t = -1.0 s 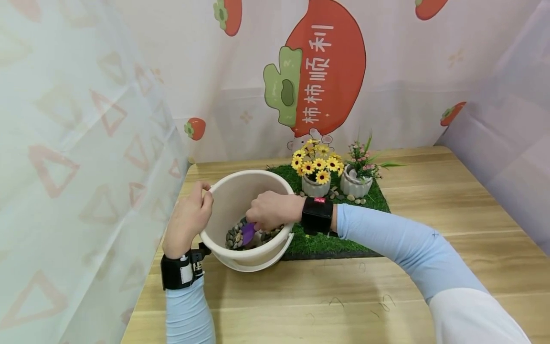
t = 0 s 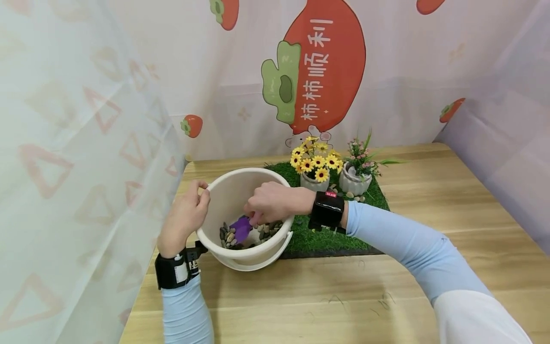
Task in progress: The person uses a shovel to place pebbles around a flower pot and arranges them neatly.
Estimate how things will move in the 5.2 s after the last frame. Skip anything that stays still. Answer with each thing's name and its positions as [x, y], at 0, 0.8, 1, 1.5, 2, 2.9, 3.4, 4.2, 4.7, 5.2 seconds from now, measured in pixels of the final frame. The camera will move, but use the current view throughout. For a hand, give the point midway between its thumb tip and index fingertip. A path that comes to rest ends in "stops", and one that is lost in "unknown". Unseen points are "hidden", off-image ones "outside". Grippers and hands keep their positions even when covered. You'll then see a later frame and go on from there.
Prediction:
purple shovel with pink handle: [246, 225] [246, 212] [247, 209] [252, 201] [264, 192] [295, 180] [308, 176] [334, 180] [344, 189] [350, 200]
scoopful of small pebbles: [228, 234] [221, 219] [222, 214] [225, 203] [236, 194] [265, 180] [276, 174] [301, 176] [312, 182] [320, 190]
right hand: [251, 222] [250, 212] [252, 211] [258, 203] [272, 195] [304, 186] [318, 181] [343, 186] [351, 195] [359, 207]

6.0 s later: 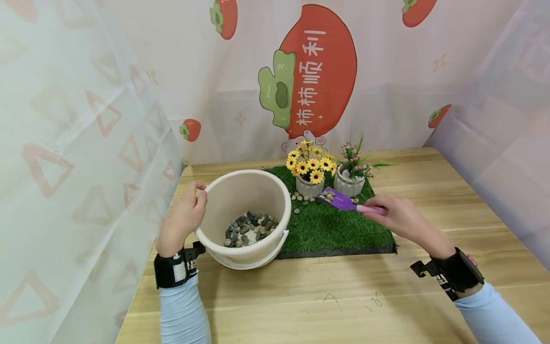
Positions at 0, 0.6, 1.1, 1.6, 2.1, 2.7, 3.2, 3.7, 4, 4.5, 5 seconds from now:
purple shovel with pink handle: [354, 206] [370, 208] [379, 211] [385, 208] [387, 205] [390, 200] [393, 190] [397, 184] [399, 186] [408, 187] [415, 189]
scoopful of small pebbles: [327, 196] [344, 195] [354, 199] [361, 198] [363, 199] [362, 195] stops
right hand: [361, 213] [377, 214] [385, 216] [392, 213] [393, 209] [394, 204] [397, 195] [399, 189] [403, 191] [411, 192] [417, 194]

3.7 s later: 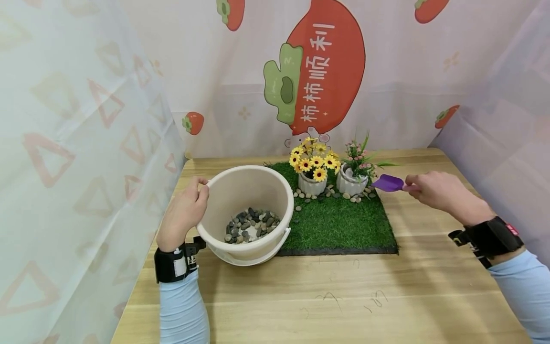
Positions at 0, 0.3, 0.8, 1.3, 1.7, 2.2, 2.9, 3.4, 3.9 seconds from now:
purple shovel with pink handle: [401, 185] [404, 188] [413, 189] [420, 191] [422, 192] [422, 195] [420, 198] [418, 200] [417, 204]
right hand: [404, 190] [408, 192] [416, 194] [422, 196] [424, 197] [423, 200] [421, 202] [419, 205] [418, 212]

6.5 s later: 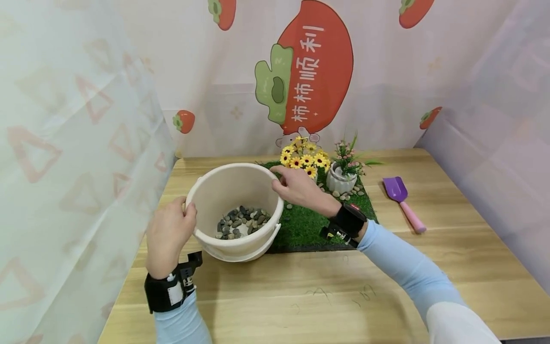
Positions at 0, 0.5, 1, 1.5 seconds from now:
white plastic bucket of pebbles: [235, 212] [224, 200] [206, 189] [200, 191]
left hand: [184, 201] [169, 183] [147, 174] [144, 176]
right hand: [267, 175] [258, 165] [240, 154] [231, 160]

